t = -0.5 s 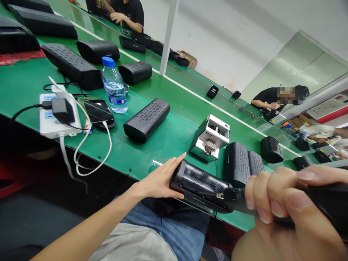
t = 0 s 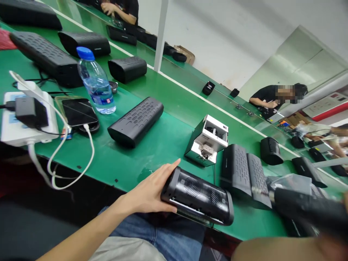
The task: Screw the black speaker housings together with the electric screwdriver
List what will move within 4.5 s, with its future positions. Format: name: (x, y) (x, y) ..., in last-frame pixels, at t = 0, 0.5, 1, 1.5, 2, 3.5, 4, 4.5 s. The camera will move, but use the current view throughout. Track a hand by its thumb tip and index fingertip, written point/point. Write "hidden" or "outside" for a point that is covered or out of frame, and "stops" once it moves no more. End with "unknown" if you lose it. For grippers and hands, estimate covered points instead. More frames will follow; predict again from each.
black electric screwdriver: (308, 181) (288, 140) (279, 119) (291, 121) (283, 121) (307, 242) hidden hidden
left hand: (173, 212)/(179, 160) (170, 211)/(180, 160) (170, 211)/(180, 160) (170, 209)/(180, 161) (171, 207)/(180, 161) (174, 215)/(180, 163) (174, 219)/(181, 164) (170, 211)/(181, 163)

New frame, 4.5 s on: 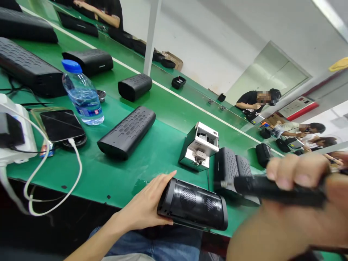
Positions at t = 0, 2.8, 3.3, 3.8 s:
black electric screwdriver: hidden hidden outside (292, 144)
black speaker housing: (193, 205) (194, 195) (191, 200) (191, 206)
left hand: (167, 222)/(176, 172) (178, 200)/(171, 164) (169, 209)/(172, 168) (161, 214)/(174, 171)

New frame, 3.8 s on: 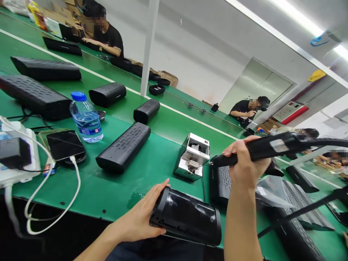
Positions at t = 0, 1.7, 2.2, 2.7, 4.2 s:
black electric screwdriver: (258, 149) (265, 225) hidden hidden outside
left hand: (156, 227)/(168, 181) (165, 229)/(167, 179) (165, 241)/(165, 181) (162, 230)/(170, 182) (164, 219)/(168, 180)
right hand: (239, 140)/(248, 141) (236, 209)/(251, 215) unknown

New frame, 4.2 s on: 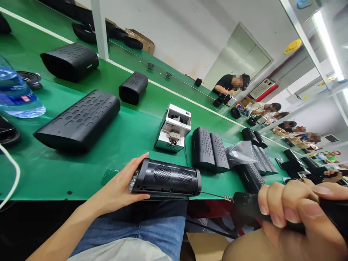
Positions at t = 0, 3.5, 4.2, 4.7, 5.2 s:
black electric screwdriver: (294, 212) hidden hidden (222, 201) (220, 220)
black speaker housing: (166, 179) hidden (107, 74) stops
black speaker housing: (70, 62) (70, 62) (115, 97) (153, 172) (156, 180)

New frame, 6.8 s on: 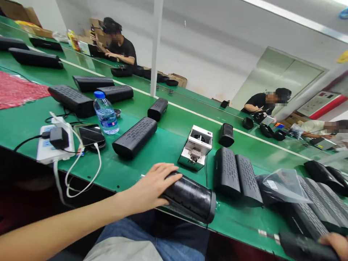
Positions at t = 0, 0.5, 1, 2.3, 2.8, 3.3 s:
black electric screwdriver: hidden (240, 123) (238, 120) (194, 128) (184, 138) hidden
black speaker housing: (188, 197) (187, 196) (187, 194) (185, 193) (179, 182) hidden
left hand: (166, 200)/(184, 178) (163, 207)/(172, 167) (166, 206)/(172, 164) (167, 210)/(174, 166) (175, 197)/(180, 175) unknown

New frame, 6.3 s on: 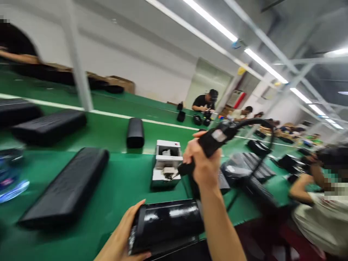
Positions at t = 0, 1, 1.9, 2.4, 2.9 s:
black electric screwdriver: (209, 144) (216, 145) (211, 160) (213, 168) (211, 164)
right hand: (186, 142)/(191, 139) (197, 143)/(204, 142) (199, 157)/(204, 159) (199, 165)/(202, 169) (197, 166)/(201, 165)

